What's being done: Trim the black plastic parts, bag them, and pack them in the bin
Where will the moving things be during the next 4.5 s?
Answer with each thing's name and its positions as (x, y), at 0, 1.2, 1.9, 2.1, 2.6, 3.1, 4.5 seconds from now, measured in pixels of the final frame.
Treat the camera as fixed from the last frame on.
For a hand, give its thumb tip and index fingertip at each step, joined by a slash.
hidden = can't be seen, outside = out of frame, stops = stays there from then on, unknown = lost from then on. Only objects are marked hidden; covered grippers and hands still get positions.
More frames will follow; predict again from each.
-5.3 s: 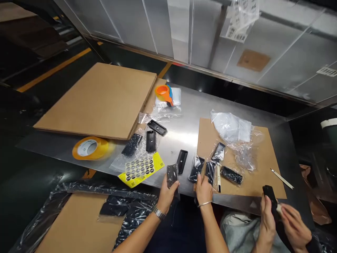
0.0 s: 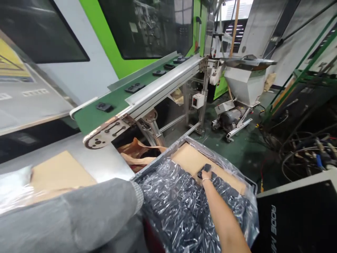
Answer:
bagged black plastic part: hidden (174, 215) (180, 197) (176, 198) (176, 190) (176, 186) (183, 184)
bagged black plastic part: hidden (193, 208) (195, 166) (196, 173) hidden hidden hidden
right hand: (201, 167)/(202, 166) (191, 189)/(186, 182) (201, 168)/(194, 164) (201, 171)/(193, 171) (186, 182)/(183, 176) (194, 185)/(186, 175) (190, 183)/(177, 175)

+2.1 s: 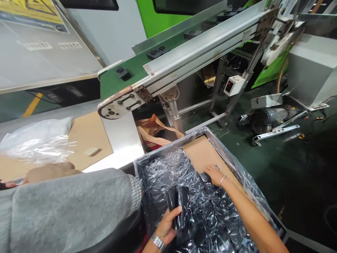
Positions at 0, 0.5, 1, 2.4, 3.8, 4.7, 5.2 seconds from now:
bagged black plastic part: (177, 207) (179, 195) (180, 191) (188, 192) hidden hidden hidden
left hand: (184, 207)/(184, 204) (189, 193)/(185, 189) (188, 188)/(186, 187) (192, 202)/(187, 185) unknown
right hand: (213, 179)/(204, 173) (193, 193)/(191, 182) (201, 200)/(195, 182) (197, 194)/(184, 179) unknown

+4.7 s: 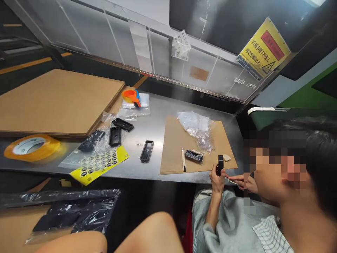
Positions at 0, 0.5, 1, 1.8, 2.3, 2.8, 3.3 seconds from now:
black plastic shell: (147, 150) (147, 150) (146, 154) (175, 148) (179, 147) stops

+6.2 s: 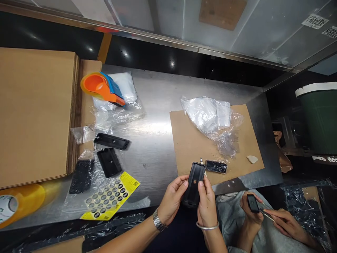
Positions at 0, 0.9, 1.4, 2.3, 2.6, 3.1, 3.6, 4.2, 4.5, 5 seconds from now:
black plastic shell: (194, 184) (185, 165) (186, 165) (187, 161) (188, 159) (188, 159) (188, 159) (190, 161) (180, 182) (181, 173)
small clear plastic bag: hidden hidden (225, 124) (198, 147) (185, 160) (189, 176) (173, 181) (169, 160) (168, 160) (171, 168)
left hand: (189, 182)/(192, 176) (190, 170)/(184, 161) (185, 170)/(179, 162) (195, 150)/(197, 149) (185, 163)/(190, 163) (173, 179)/(173, 175) (170, 186)/(169, 180) (163, 170)/(167, 165) (166, 168)/(170, 165) (168, 177)/(171, 167)
right hand: (200, 182)/(200, 173) (218, 151)/(217, 148) (221, 123)/(223, 123) (190, 165)/(186, 162) (203, 156)/(203, 151) (184, 177)/(186, 178) (179, 185)/(181, 187) (191, 173)/(190, 177) (184, 193)/(182, 190) (185, 183)/(183, 183)

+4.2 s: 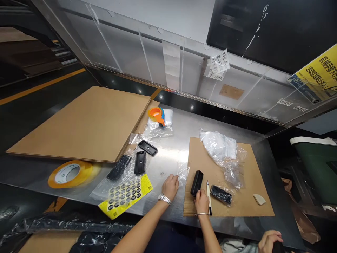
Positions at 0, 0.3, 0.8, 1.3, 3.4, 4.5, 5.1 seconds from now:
bagged black plastic part: (221, 195) (221, 195) (221, 195) (221, 195) (220, 193) (200, 198) (201, 204)
black plastic shell: (197, 183) (185, 200) (188, 192) (180, 190) hidden hidden hidden
small clear plastic bag: (182, 173) (182, 172) (183, 178) (174, 193) hidden hidden hidden
left hand: (176, 180)/(179, 177) (179, 178)/(181, 178) (180, 185)/(184, 179) (185, 206)/(189, 201) (155, 200)/(152, 191) (200, 199)/(202, 182) (198, 204)/(202, 185)
right hand: (198, 190)/(196, 195) (191, 203)/(188, 205) (193, 196)/(189, 198) (190, 194)/(190, 198) (226, 202)/(226, 189) (220, 222)/(220, 205) (218, 229)/(211, 222)

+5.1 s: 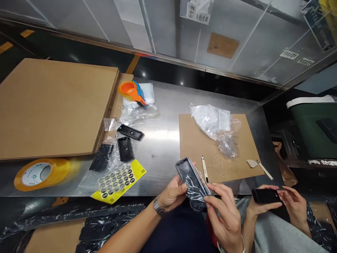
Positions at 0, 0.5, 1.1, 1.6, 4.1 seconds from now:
bagged black plastic part: (193, 183) (186, 185) (207, 191) (219, 192) hidden
left hand: (188, 186)/(194, 163) (193, 182)/(190, 168) (204, 195)/(205, 176) (214, 210)/(213, 179) (167, 171)/(166, 165)
right hand: (212, 204)/(205, 200) (195, 198)/(197, 179) (208, 201)/(207, 186) (215, 205)/(217, 189) (223, 169)/(226, 166)

